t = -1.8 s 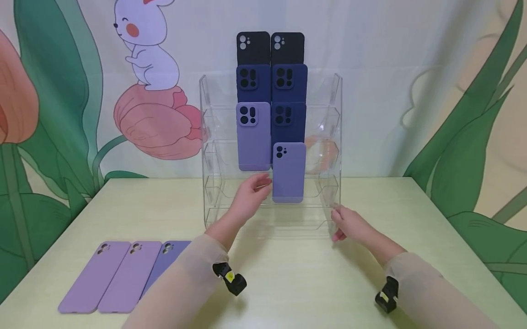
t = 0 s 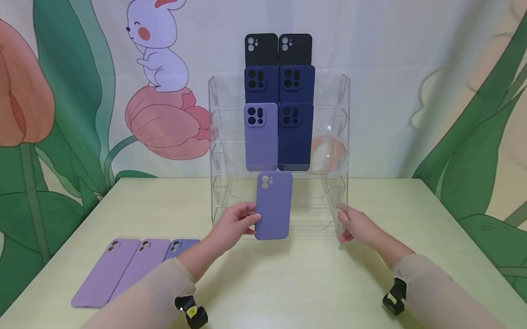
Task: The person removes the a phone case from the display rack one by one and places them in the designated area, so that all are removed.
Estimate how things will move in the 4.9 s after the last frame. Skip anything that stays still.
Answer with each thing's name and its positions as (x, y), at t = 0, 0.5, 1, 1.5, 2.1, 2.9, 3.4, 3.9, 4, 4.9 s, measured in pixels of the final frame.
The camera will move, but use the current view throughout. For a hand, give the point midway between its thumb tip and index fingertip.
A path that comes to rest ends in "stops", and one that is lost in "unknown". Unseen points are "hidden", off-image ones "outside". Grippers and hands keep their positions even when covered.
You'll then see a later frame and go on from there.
purple phone case with small camera cutout: (273, 206) (261, 219) (250, 234) (235, 251) (224, 263) (221, 274) (215, 272) (212, 273) stops
left hand: (261, 209) (249, 222) (239, 233) (227, 247) (218, 257) (223, 267) (223, 276) (220, 275) (220, 276) (237, 215)

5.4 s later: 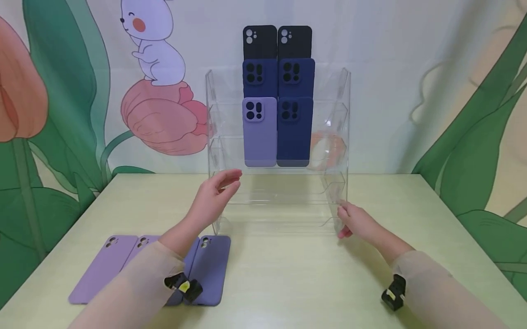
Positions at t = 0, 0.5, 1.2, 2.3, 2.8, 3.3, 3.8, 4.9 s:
purple phone case with large camera cutout: (260, 132) (260, 132) (260, 132) (259, 132) (255, 125) (253, 151) (259, 188) (253, 260)
left hand: (242, 177) (241, 157) (242, 140) (248, 138) (245, 135) (243, 157) (247, 189) (242, 249)

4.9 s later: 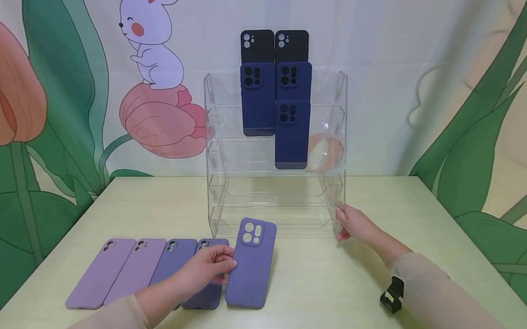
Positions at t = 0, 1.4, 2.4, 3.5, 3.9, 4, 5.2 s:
purple phone case with large camera cutout: (251, 263) (247, 279) (242, 275) stops
left hand: (241, 252) (249, 272) (248, 286) (240, 220) (216, 198) (218, 202) (218, 208)
right hand: (330, 203) (330, 203) (330, 203) (330, 204) (329, 203) (328, 200) (310, 146)

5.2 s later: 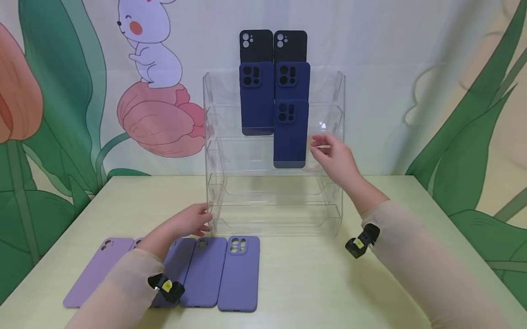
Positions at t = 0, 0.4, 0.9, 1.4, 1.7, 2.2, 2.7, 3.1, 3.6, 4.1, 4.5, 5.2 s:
navy blue phone case: (291, 133) (291, 133) (290, 134) (290, 127) (292, 131) (297, 146) (299, 165) (298, 176) (298, 192) (296, 207) (294, 218) (290, 244)
right hand: (309, 145) (303, 141) (298, 146) (297, 141) (300, 146) (303, 157) (306, 174) (306, 183) (306, 197) (305, 210) (304, 220) (299, 243)

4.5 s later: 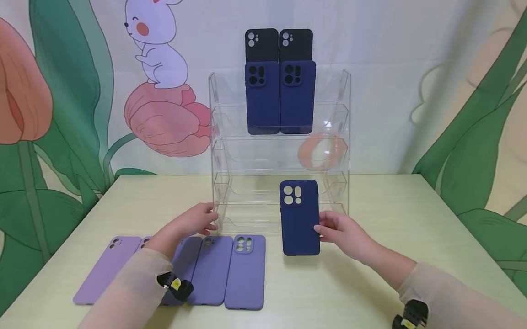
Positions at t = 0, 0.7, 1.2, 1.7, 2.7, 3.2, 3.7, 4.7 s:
navy blue phone case: (300, 218) (296, 243) (295, 255) (293, 266) (283, 272) stops
right hand: (309, 219) (305, 242) (304, 250) (300, 254) (292, 246) (291, 244) (296, 191) (314, 125)

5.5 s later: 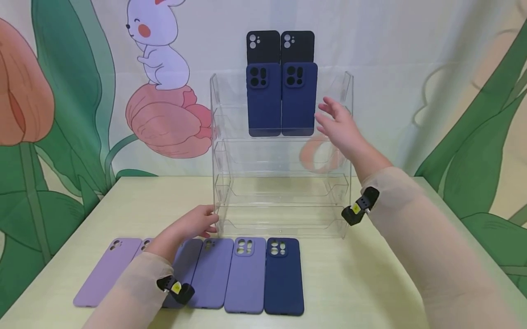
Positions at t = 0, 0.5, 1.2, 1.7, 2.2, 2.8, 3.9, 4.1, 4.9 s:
navy blue phone case: (299, 100) (299, 99) (307, 95) (314, 101) (319, 130) (319, 168) (320, 221) (324, 229) (323, 254)
right hand: (316, 111) (311, 111) (313, 113) (319, 119) (324, 145) (325, 179) (329, 219) (332, 226) (330, 247)

